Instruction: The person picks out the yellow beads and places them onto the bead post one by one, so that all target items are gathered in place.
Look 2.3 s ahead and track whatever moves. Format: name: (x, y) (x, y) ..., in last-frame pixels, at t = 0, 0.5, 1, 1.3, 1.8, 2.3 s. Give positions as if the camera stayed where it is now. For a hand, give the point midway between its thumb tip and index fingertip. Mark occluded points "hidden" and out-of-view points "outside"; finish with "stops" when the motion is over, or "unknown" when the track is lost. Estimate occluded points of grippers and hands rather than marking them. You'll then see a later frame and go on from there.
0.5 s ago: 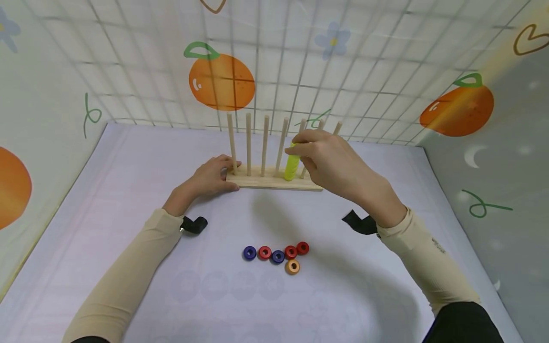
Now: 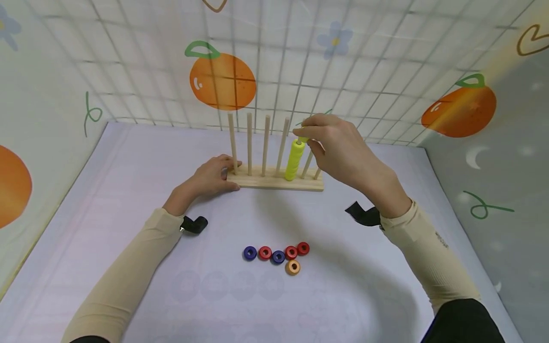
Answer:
yellow bead: (302, 139) (306, 127) (304, 123) (304, 123) (300, 139) (300, 139)
right hand: (300, 138) (303, 124) (302, 120) (301, 120) (302, 121) (311, 120)

